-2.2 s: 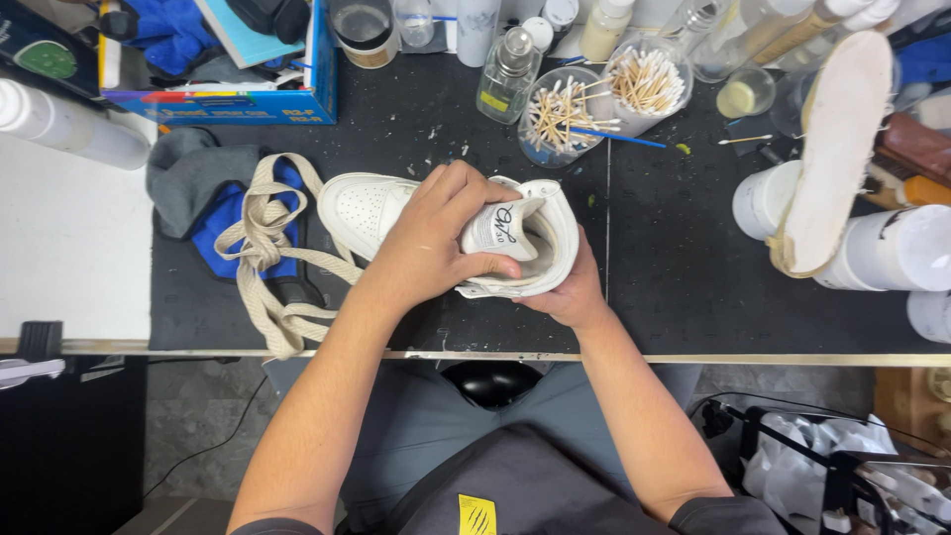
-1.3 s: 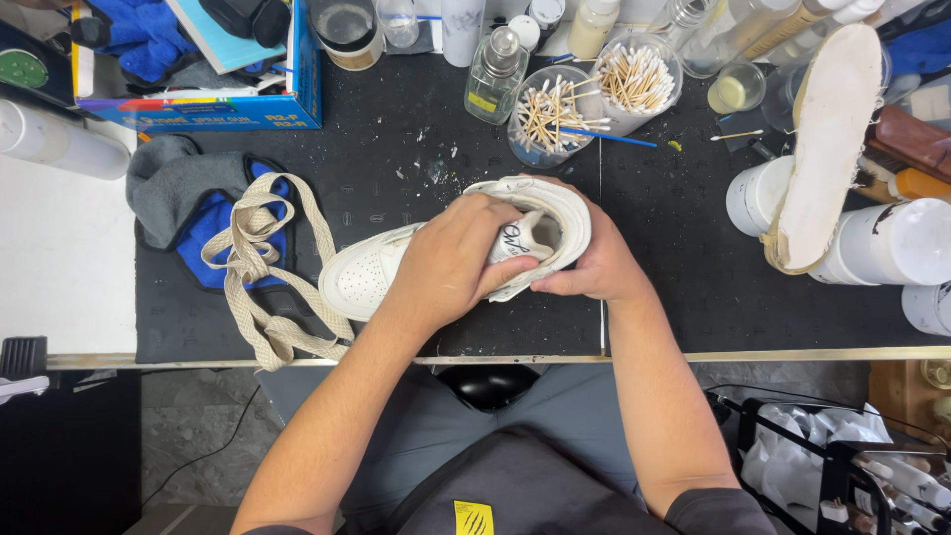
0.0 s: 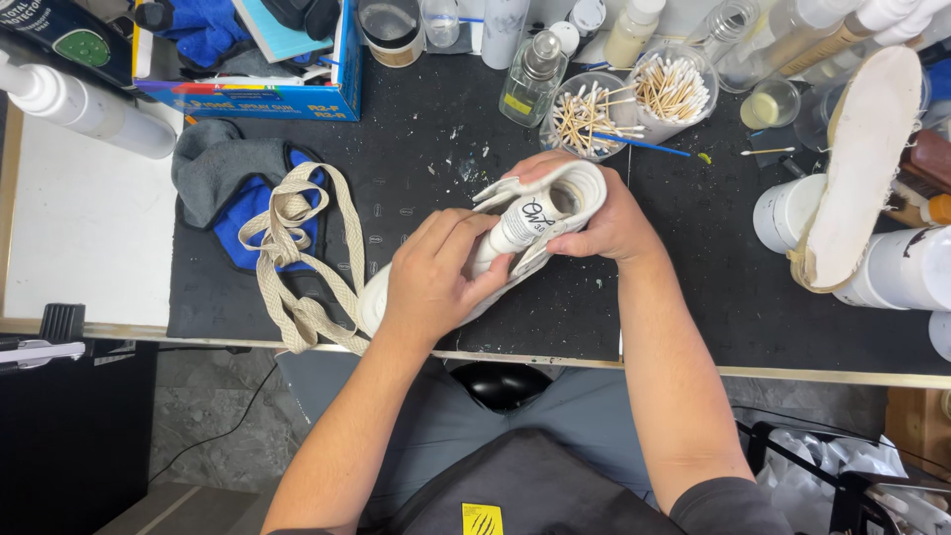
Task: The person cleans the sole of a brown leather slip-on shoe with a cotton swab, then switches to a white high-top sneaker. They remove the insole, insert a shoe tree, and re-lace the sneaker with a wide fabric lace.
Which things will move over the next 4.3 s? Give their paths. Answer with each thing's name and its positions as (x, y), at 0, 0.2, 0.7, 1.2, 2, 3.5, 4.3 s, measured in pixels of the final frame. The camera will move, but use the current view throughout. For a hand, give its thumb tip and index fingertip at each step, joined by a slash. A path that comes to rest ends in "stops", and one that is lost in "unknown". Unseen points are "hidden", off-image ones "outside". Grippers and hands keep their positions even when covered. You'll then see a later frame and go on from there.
white high-top sneaker: (487, 250) (475, 242) (459, 232) (456, 234) (461, 221) (457, 201) (457, 201)
wide beige fabric lace: (294, 250) (294, 250) (294, 250) (294, 250) (294, 250) (300, 240) (445, 306)
left hand: (509, 256)/(492, 216) (455, 244)/(441, 210) (420, 266)/(423, 228) (419, 251)/(393, 208) (431, 242)/(424, 196) (338, 218)/(311, 188) (389, 288)/(393, 279)
right hand: (550, 253)/(527, 179) (543, 242)/(559, 140) (521, 195)/(524, 135) (505, 221)/(506, 177) (507, 213)/(507, 167) (525, 210)/(532, 174) (545, 288)/(539, 269)

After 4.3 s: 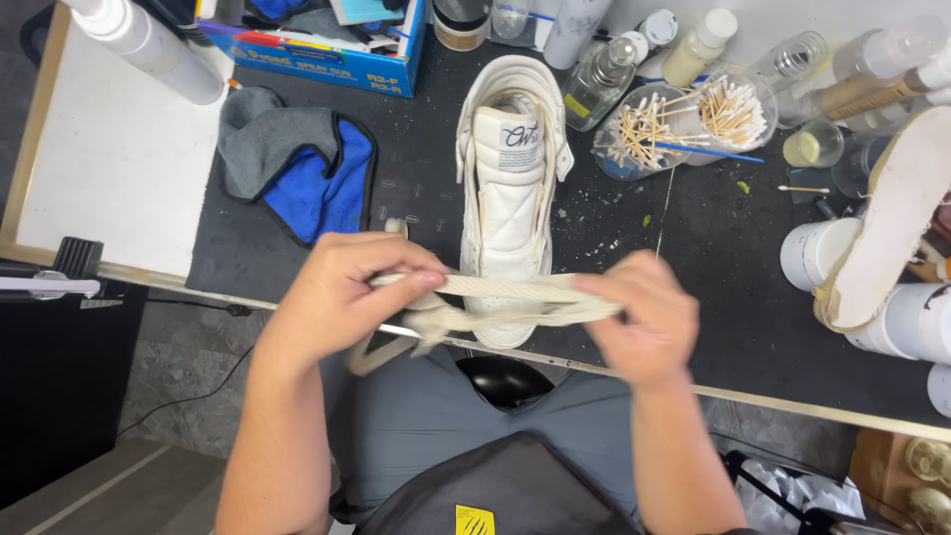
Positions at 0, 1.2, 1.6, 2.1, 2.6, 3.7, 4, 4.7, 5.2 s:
wide beige fabric lace: (475, 305) (616, 291) (652, 270) (659, 273) (655, 271) (649, 271) (655, 270) (592, 265) (648, 269)
left hand: (431, 280)/(435, 271) (509, 289)/(511, 282) (521, 281)/(525, 264) (556, 301)/(541, 279) (523, 275)/(530, 260) (523, 268)/(525, 250) (477, 253)/(476, 246) (282, 197)/(274, 191) (484, 264)/(463, 245)
right hand: (582, 301)/(582, 280) (636, 296)/(637, 287) (686, 295)/(716, 244) (559, 299)/(554, 285) (552, 266)/(553, 266) (534, 280)/(539, 253) (537, 280)/(541, 245) (580, 279)/(581, 236) (549, 248)/(553, 237)

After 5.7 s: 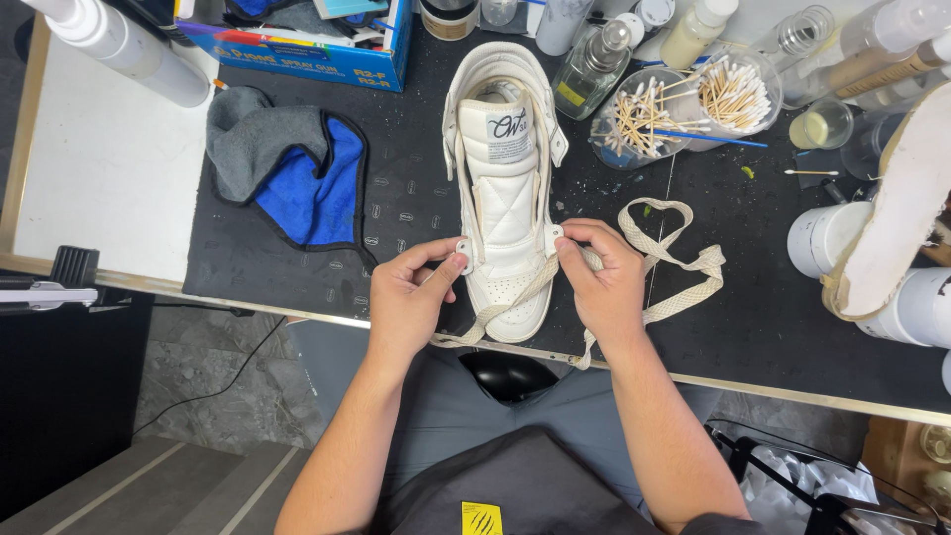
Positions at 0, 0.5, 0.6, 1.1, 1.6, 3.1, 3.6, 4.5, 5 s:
white high-top sneaker: (505, 196) (506, 193) (505, 193) (501, 193) (500, 194) (475, 177) (474, 174) stops
wide beige fabric lace: (654, 267) (655, 265) (655, 264) (653, 265) (657, 269) (646, 275) (642, 273) (642, 273) (567, 314)
left hand: (463, 258)/(462, 241) (466, 258)/(463, 240) (470, 259)/(465, 240) (484, 255)/(464, 244) (481, 256)/(463, 245) (480, 240)/(475, 222) (485, 245)/(474, 224) (465, 254)/(474, 224) (472, 252)/(480, 224)
right hand: (560, 243)/(560, 234) (556, 245)/(560, 235) (545, 253)/(556, 237) (518, 261)/(542, 239) (524, 269)/(534, 249) (511, 225)/(514, 209) (502, 218)/(520, 203) (493, 243)/(501, 230) (600, 303)/(606, 297)

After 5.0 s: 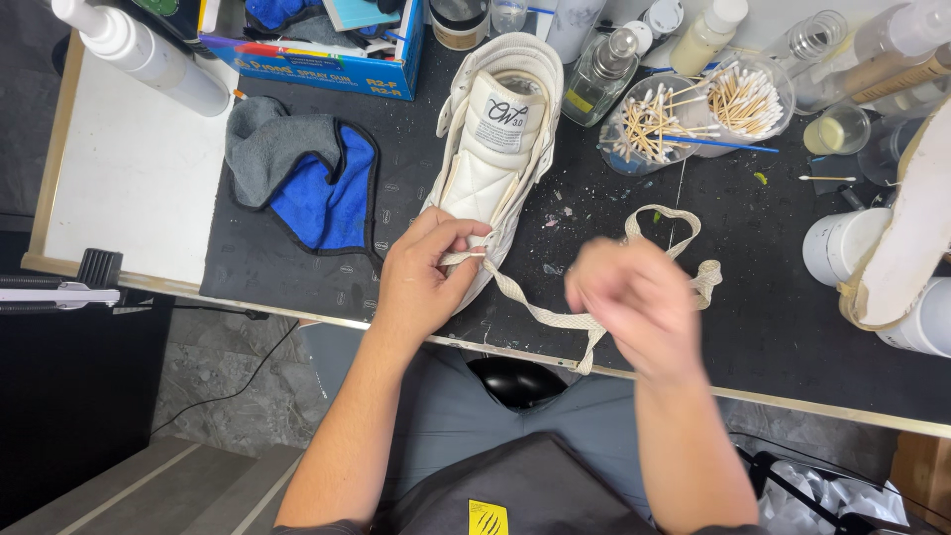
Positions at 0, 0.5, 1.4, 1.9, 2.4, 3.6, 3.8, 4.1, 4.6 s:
white high-top sneaker: (484, 172) (505, 165) (505, 165) (505, 165) (505, 165) (505, 165) (505, 165) (511, 175) (509, 174)
wide beige fabric lace: (572, 315) (635, 289) (608, 263) (669, 252) (674, 237) (618, 236) (589, 240) (655, 238) (661, 240)
left hand: (478, 254)/(486, 226) (469, 231)/(478, 211) (442, 254)/(449, 243) (578, 176)/(585, 156) (620, 343)/(613, 318) (367, 255)/(380, 241) (345, 262)/(357, 241) (457, 253)/(460, 242) (463, 237)/(464, 227)
right hand: (603, 303)/(610, 297) (773, 508)/(781, 490) (577, 249)/(571, 234) (726, 248)/(745, 226) (830, 264)/(849, 231) (696, 284)/(692, 273) (612, 249)/(613, 237) (499, 253)/(497, 239) (491, 253)/(482, 236)

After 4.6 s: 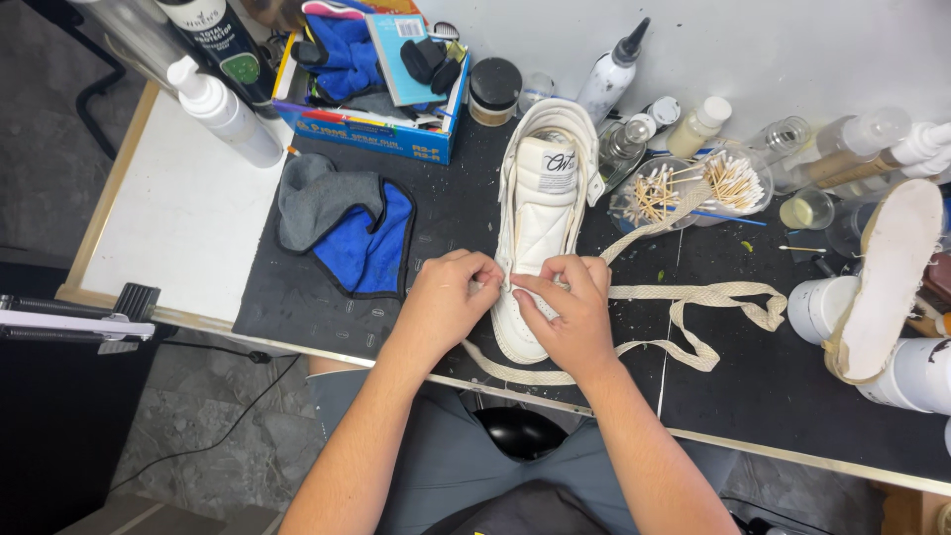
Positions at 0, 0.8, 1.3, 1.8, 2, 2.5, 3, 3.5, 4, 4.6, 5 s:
white high-top sneaker: (542, 230) (550, 240) (576, 246) (622, 249) stops
wide beige fabric lace: (669, 294) (685, 302) (657, 295) (647, 300) (651, 297) (642, 312) (650, 306) (660, 302) (628, 298) (610, 302) (602, 290)
left hand: (494, 282)/(495, 273) (505, 292)/(504, 269) (535, 304)/(525, 274) (565, 280)/(577, 268) (554, 288)/(567, 284) (585, 284)/(603, 296) (575, 300)/(588, 296) (567, 283)/(577, 266) (548, 182)/(557, 178) (550, 146)/(549, 157) (540, 151)/(545, 160)
right hand: (518, 297)/(513, 281) (521, 297)/(521, 287) (726, 277)/(730, 278) (648, 254)/(642, 259) (647, 253)/(641, 268) (598, 378)/(603, 370) (621, 277)/(607, 272) (583, 287)/(580, 283) (560, 296)/(539, 290) (542, 279)/(542, 267) (548, 232)/(551, 217)

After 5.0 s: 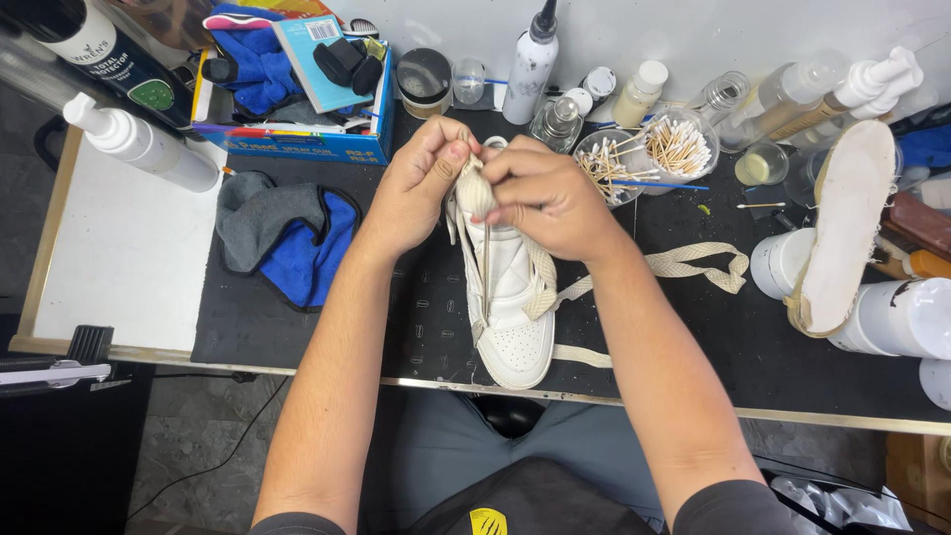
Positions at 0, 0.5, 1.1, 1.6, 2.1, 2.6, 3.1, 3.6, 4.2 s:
white high-top sneaker: (505, 267) (505, 267) (496, 268) (472, 249) (449, 246) (453, 237) (456, 235) (463, 261) (465, 271)
wide beige fabric lace: (547, 275) (525, 249) (528, 236) (503, 180) (479, 190) (483, 217) (484, 219) (486, 193) (480, 191)
left hand: (464, 144)/(474, 152) (475, 208)/(455, 202) (517, 231)/(485, 248) (513, 214)/(480, 237) (430, 213)/(422, 199) (427, 358)/(431, 362) (463, 237)/(441, 225) (487, 192)/(472, 200) (438, 184)/(408, 190)
right hand: (483, 225)/(483, 210) (509, 143)/(497, 141) (521, 147)/(505, 143) (522, 193)/(494, 174) (472, 245)/(465, 230) (454, 224)/(449, 182) (472, 154)/(467, 150) (474, 162)/(465, 174) (473, 162)/(460, 181)

